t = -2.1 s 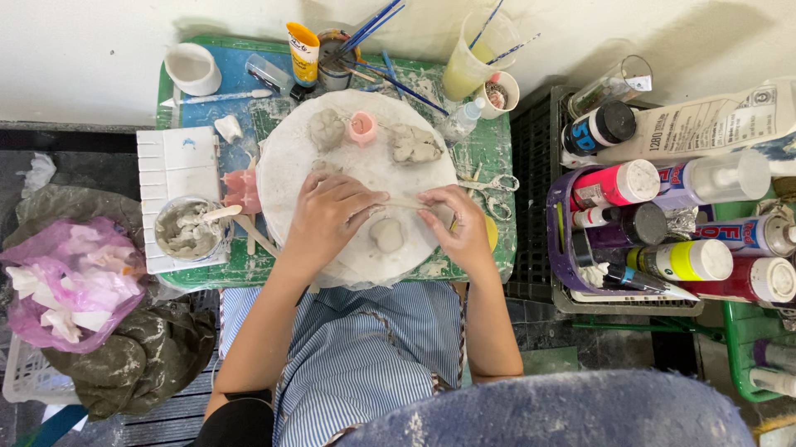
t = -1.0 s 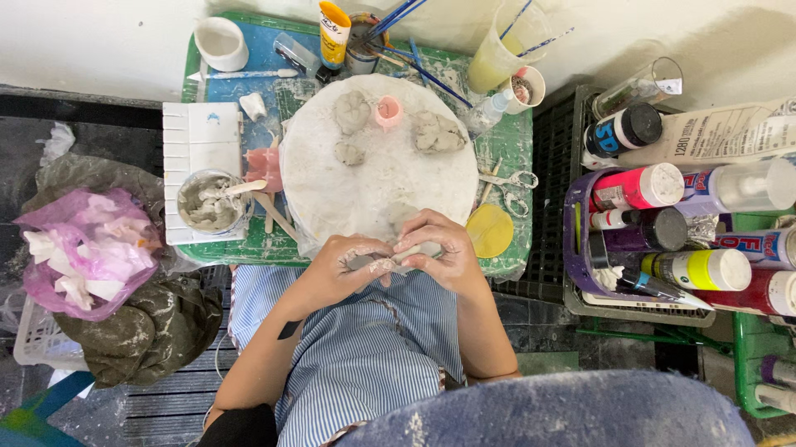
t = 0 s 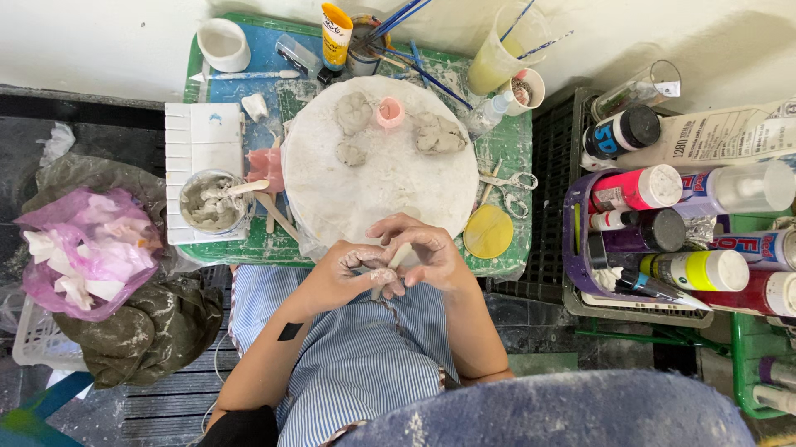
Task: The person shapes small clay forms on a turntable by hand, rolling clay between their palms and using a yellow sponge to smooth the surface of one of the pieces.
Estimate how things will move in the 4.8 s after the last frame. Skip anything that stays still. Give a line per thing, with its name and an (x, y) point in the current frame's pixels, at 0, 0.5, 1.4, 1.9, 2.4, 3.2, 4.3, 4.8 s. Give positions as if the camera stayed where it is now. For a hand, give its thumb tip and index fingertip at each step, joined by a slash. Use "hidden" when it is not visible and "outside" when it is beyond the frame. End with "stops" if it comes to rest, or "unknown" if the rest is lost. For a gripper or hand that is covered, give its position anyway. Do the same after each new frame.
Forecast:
long gray clay coil: (393, 263) (405, 264) (435, 257) hidden hidden (390, 223) (421, 240) (419, 233)
left hand: (391, 275)/(399, 273) (401, 283)/(406, 254) (424, 272)/(426, 248) (395, 240)/(426, 156) (354, 250)/(397, 152) (383, 197)/(378, 137) (392, 256)/(398, 236) (388, 251)/(395, 229)
right hand: (407, 279)/(395, 260) (418, 269)/(421, 253) (504, 207)/(475, 205) (465, 225)/(462, 158) (471, 196)/(491, 139) (416, 228)/(412, 200) (444, 244)/(443, 233) (443, 232)/(443, 219)

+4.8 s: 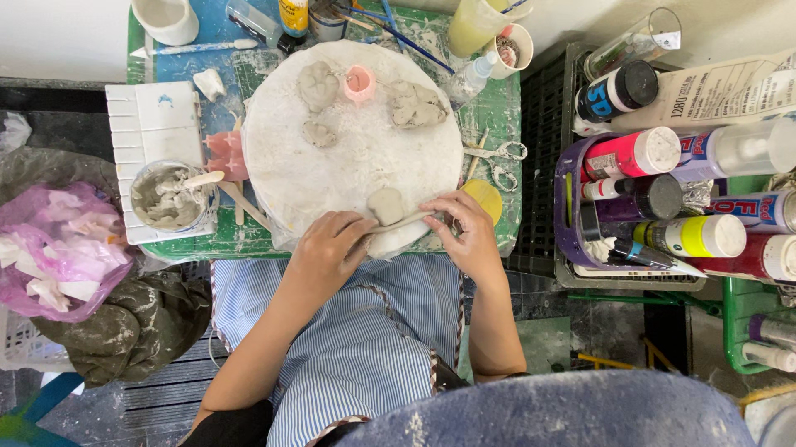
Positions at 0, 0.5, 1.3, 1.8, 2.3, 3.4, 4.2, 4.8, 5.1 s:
long gray clay coil: (398, 223) (392, 226) (389, 226) (388, 226) (389, 225) (386, 225) (378, 225) (374, 226) (370, 228)
left hand: (366, 245)/(371, 222) (359, 236)/(359, 208) (362, 226)/(355, 197) (362, 223)/(356, 199) (362, 221)/(356, 198) (360, 220)/(354, 194) (354, 217)/(339, 188) (352, 229)/(341, 189) (340, 225)/(330, 200)
right hand: (425, 220)/(424, 206) (422, 213)/(420, 197) (414, 207)/(415, 186) (412, 204)/(412, 189) (409, 203)/(411, 189) (407, 204)/(411, 188) (401, 202)/(405, 193) (397, 212)/(396, 190) (403, 217)/(403, 197)

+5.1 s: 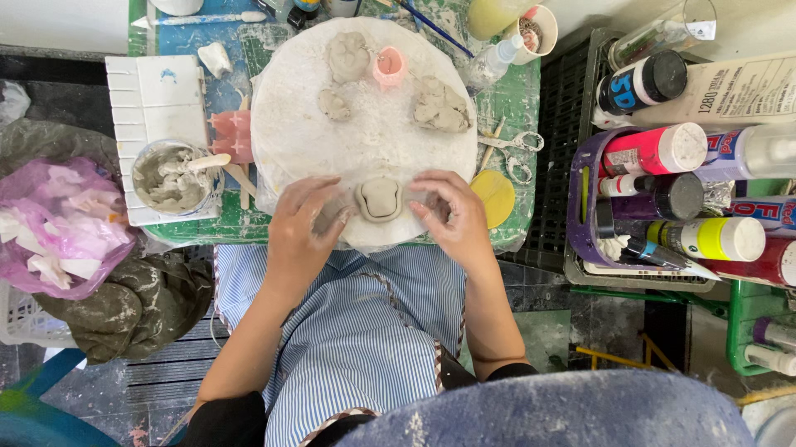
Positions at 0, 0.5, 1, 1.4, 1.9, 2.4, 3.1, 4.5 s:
short gray clay piece: (335, 104) (335, 104) (335, 104) (335, 104) (335, 104) (335, 104) (335, 104) (369, 170)
left hand: (347, 214)/(338, 188) (357, 229)/(350, 206) (363, 226)/(350, 205) (362, 227)/(349, 202) (359, 230)/(353, 202) (359, 227)/(352, 213) (360, 231)/(342, 191) (356, 185)/(361, 153)
right hand: (413, 207)/(414, 186) (401, 215)/(400, 194) (385, 219)/(398, 194) (386, 219)/(397, 195) (389, 221)/(400, 198) (390, 220)/(403, 201) (390, 224)/(401, 186) (375, 182)/(378, 155)

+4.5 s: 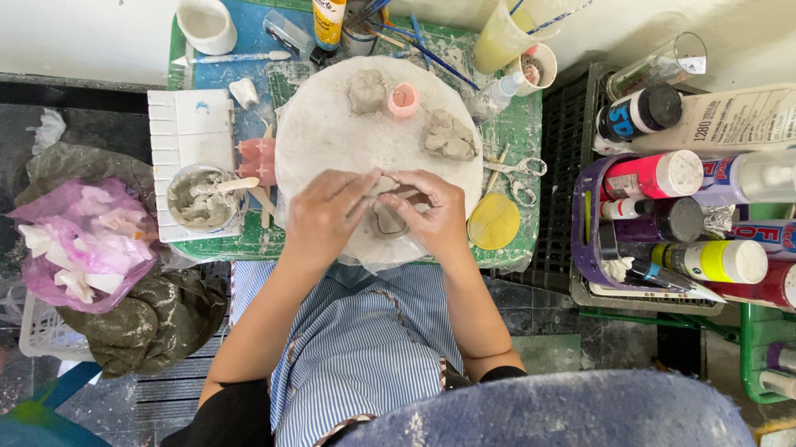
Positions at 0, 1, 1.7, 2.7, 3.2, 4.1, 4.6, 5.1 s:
short gray clay piece: (383, 185) (403, 209) (437, 199) (403, 230) (403, 233) hidden hidden hidden
left hand: (369, 201)/(374, 172) (389, 220)/(394, 197) (371, 181)/(372, 147) (400, 236)/(397, 209) (399, 244)/(397, 229) (339, 236)/(376, 182) (359, 235)/(402, 181) (395, 270)/(445, 175)
right hand: (386, 199)/(389, 174) (408, 214)/(414, 198) (435, 201)/(435, 175) (425, 240)/(409, 208) (412, 231)/(408, 221) (402, 247)/(398, 233) (436, 246)/(449, 162) (463, 265)/(476, 177)

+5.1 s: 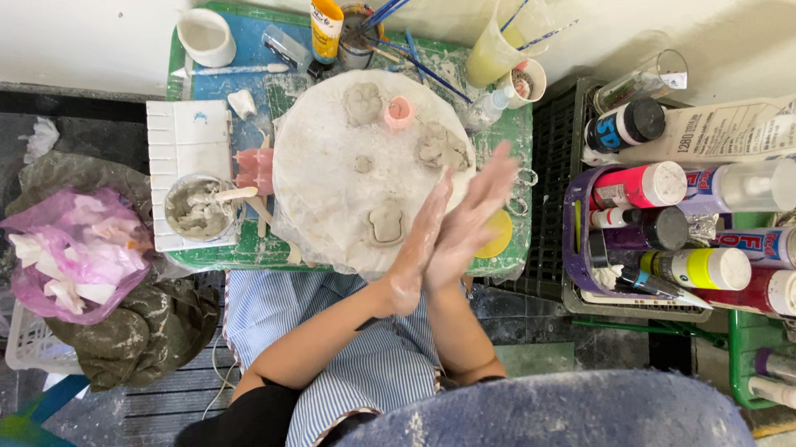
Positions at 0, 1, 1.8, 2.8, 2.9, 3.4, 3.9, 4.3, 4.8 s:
short gray clay piece: hidden hidden (394, 229) (402, 230) (396, 225) (381, 201) (382, 203) (381, 203) (397, 202)
left hand: (395, 270)/(442, 181) (360, 257)/(412, 174) (382, 220)/(391, 155) (387, 240)/(387, 223) (385, 235)/(385, 215) (365, 214)/(368, 194) (355, 220)/(362, 196) (356, 219)/(362, 196) (371, 231)/(378, 190)
right hand: (460, 265)/(471, 183) (375, 248)/(433, 170) (401, 234)/(405, 221) (405, 241)/(411, 218) (403, 230)/(408, 215) (397, 210)/(392, 192) (409, 212)/(403, 195) (406, 212)/(404, 196) (419, 208)/(425, 194)

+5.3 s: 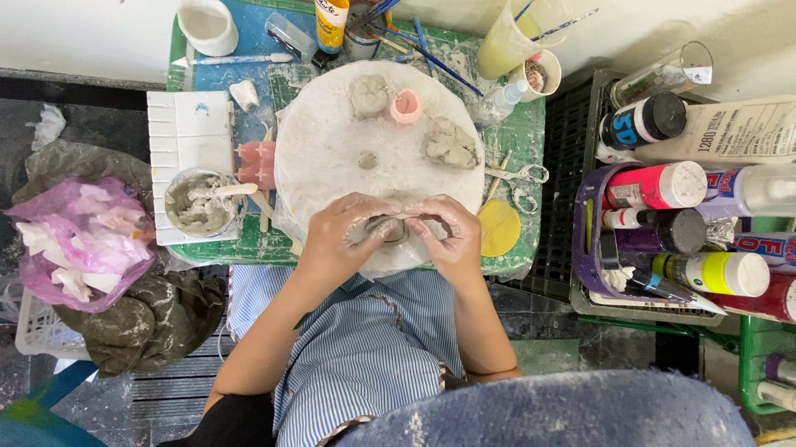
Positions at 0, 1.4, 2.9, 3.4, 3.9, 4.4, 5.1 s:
short gray clay piece: (398, 216) (400, 217) (385, 202) stops
left hand: (389, 230)/(391, 209) (380, 237)/(386, 211) (356, 226)/(366, 194) (359, 232)/(365, 196) (358, 227)/(360, 193) (362, 231)/(362, 197) (368, 238)/(355, 196)
right hand: (411, 221)/(413, 205) (405, 223)/(404, 206) (408, 213)/(406, 198) (412, 220)/(413, 201) (411, 220)/(414, 195) (414, 219)/(423, 186) (414, 221)/(423, 190)

